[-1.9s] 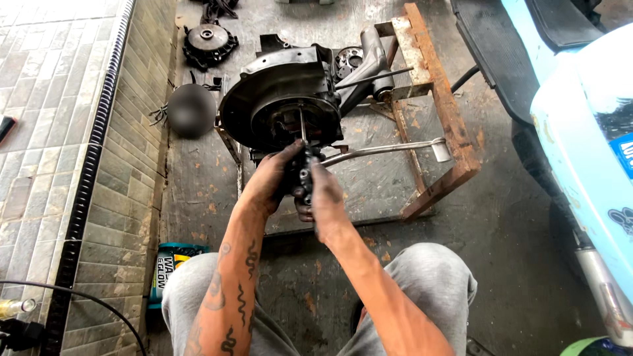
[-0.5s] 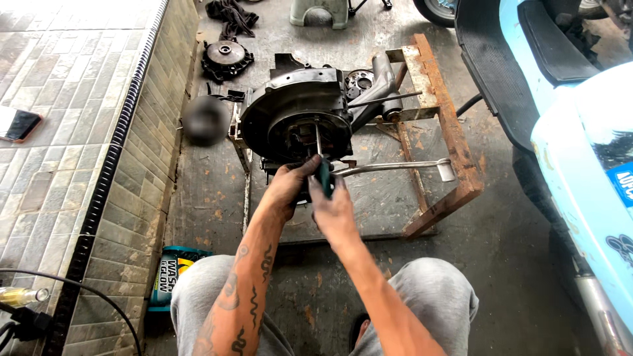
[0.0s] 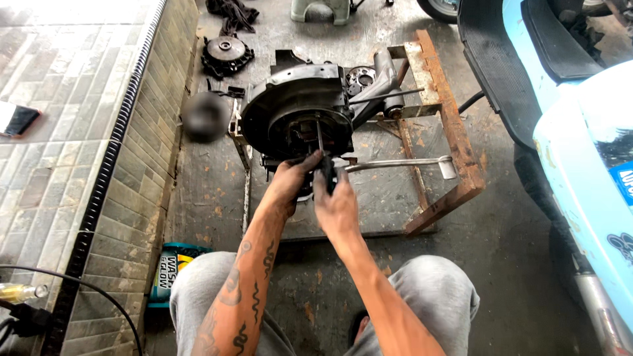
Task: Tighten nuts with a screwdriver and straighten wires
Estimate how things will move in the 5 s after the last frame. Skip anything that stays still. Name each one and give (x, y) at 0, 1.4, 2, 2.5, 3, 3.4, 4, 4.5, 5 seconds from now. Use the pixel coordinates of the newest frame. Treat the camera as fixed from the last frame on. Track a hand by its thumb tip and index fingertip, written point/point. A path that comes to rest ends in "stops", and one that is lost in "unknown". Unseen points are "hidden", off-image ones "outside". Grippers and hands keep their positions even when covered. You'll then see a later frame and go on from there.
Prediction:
screwdriver with teal and black handle: (325, 166) (286, 191) (287, 186) (288, 184) (288, 183) (288, 183) (288, 184) stops
left hand: (329, 148)/(326, 159) (286, 179)/(286, 166) (288, 174)/(286, 155) (288, 172)/(286, 152) (288, 172)/(286, 152) (288, 172)/(286, 152) (289, 170)/(287, 153) (293, 169)/(291, 169) (295, 171)/(293, 179)
right hand: (312, 173)/(325, 176) (280, 211)/(285, 208) (278, 208)/(287, 198) (278, 203)/(289, 195) (278, 203)/(288, 193) (279, 203)/(288, 193) (280, 202)/(287, 192) (289, 195)/(296, 196) (279, 188)/(292, 192)

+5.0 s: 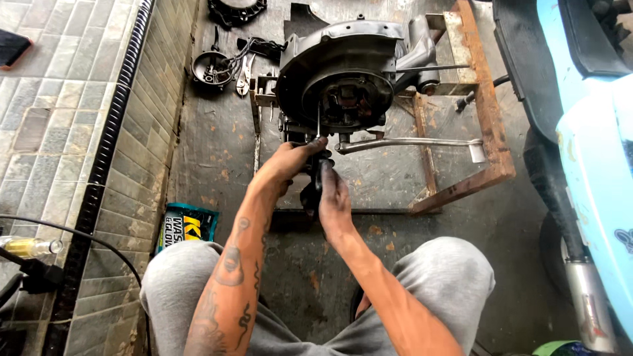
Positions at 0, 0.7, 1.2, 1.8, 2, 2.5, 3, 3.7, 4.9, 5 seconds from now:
right hand: (318, 157)/(322, 163) (307, 181)/(315, 181) (311, 177)/(313, 179) (344, 163)/(323, 178) (322, 153)/(323, 165) (339, 156)/(316, 168) (331, 160)/(323, 171) (325, 170)/(325, 181) (326, 172)/(329, 177) (336, 155)/(327, 177)

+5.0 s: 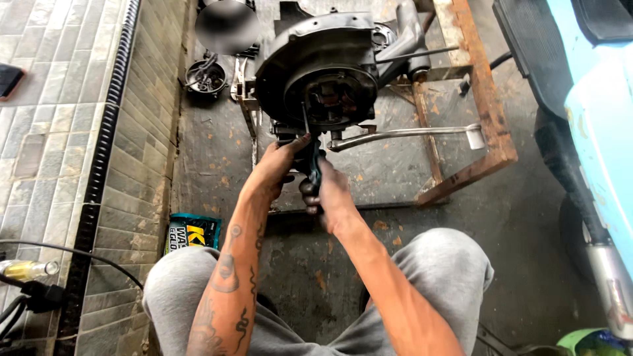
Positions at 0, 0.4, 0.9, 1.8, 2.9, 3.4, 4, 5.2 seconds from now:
right hand: (317, 156)/(310, 179) (316, 149)/(306, 167) (314, 150)/(297, 168) (311, 155)/(304, 169) (286, 175)/(314, 164) (290, 183)/(312, 171) (300, 159)/(301, 169) (296, 174)/(303, 174)

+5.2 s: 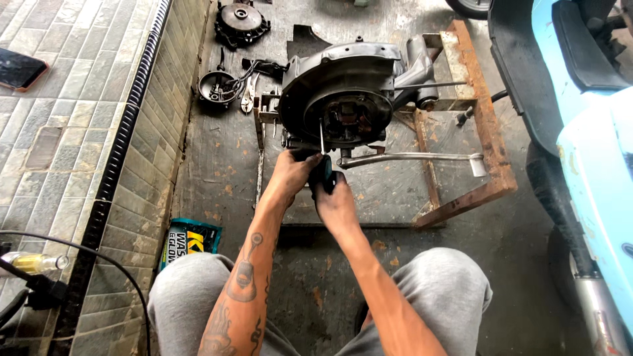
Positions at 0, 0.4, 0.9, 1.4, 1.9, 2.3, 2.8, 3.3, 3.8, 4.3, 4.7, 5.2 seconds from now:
screwdriver with teal and black handle: (325, 168) (326, 165) (325, 163) (325, 163) (363, 190) (376, 197) (365, 196) (342, 180) (341, 179) (344, 179) (325, 193) (299, 255)
bundle of black engine wires: (247, 72) (247, 72) (247, 72) (247, 72) (247, 72) (247, 72) (247, 72) (247, 72) (250, 59) (241, 58) (256, 72) (250, 73)
left hand: (321, 156)/(322, 153) (322, 153)/(323, 153) (320, 153)/(323, 158) (322, 152)/(324, 158) (325, 133)/(322, 124) (332, 126)/(326, 123) (315, 133)/(321, 127) (274, 76)/(264, 69) (271, 60)/(269, 55) (265, 55)/(262, 60) (261, 53)/(264, 64) (248, 62)/(249, 79)
right hand: (313, 185)/(318, 186) (320, 168)/(315, 181) (316, 168)/(311, 183) (319, 167)/(311, 183) (360, 208)/(373, 221) (379, 215)/(384, 221) (365, 212)/(373, 220) (338, 196)/(347, 206) (336, 195)/(350, 204) (339, 195)/(351, 206) (328, 212)/(341, 215) (315, 269)/(314, 245)

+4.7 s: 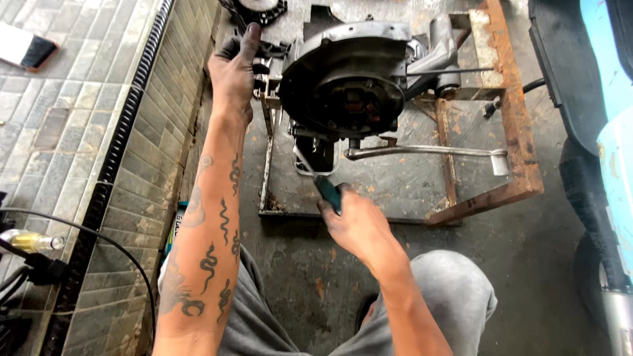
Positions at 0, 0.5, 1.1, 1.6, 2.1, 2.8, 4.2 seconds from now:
screwdriver with teal and black handle: (321, 184) (302, 244) (308, 259) stops
bundle of black engine wires: (259, 51) (253, 52) (245, 64) (256, 59) (253, 41) (249, 38) (245, 30)
left hand: (255, 29)/(260, 41) (241, 39)/(241, 58) (248, 56)/(239, 49) (229, 32)/(240, 54) (239, 38)/(232, 30) (238, 45)/(232, 39) (226, 24)/(220, 26)
right hand: (325, 203)/(339, 208) (319, 258)/(320, 234) (287, 161)/(289, 161) (240, 57)/(241, 37) (255, 53)/(249, 46) (231, 44)/(228, 29) (227, 14)/(227, 19)

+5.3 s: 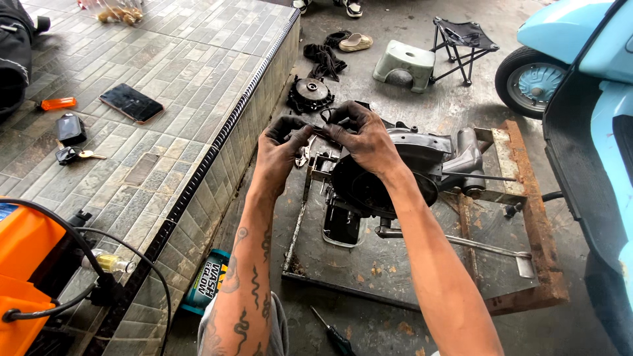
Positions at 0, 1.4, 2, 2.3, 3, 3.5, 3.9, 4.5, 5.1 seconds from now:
left hand: (313, 127)/(307, 125) (313, 126)/(311, 123) (322, 138)/(319, 125) (321, 131)/(317, 123) (312, 124)/(312, 123) (311, 124)/(309, 117) (314, 125)/(311, 121) (317, 122)/(316, 116) (308, 120)/(303, 109)
right hand: (323, 128)/(325, 121) (328, 120)/(327, 120) (324, 119)/(322, 118) (319, 124)/(322, 125) (310, 136)/(312, 135) (314, 127)/(312, 126) (312, 127)/(311, 123) (314, 137)/(313, 128) (320, 122)/(316, 119)

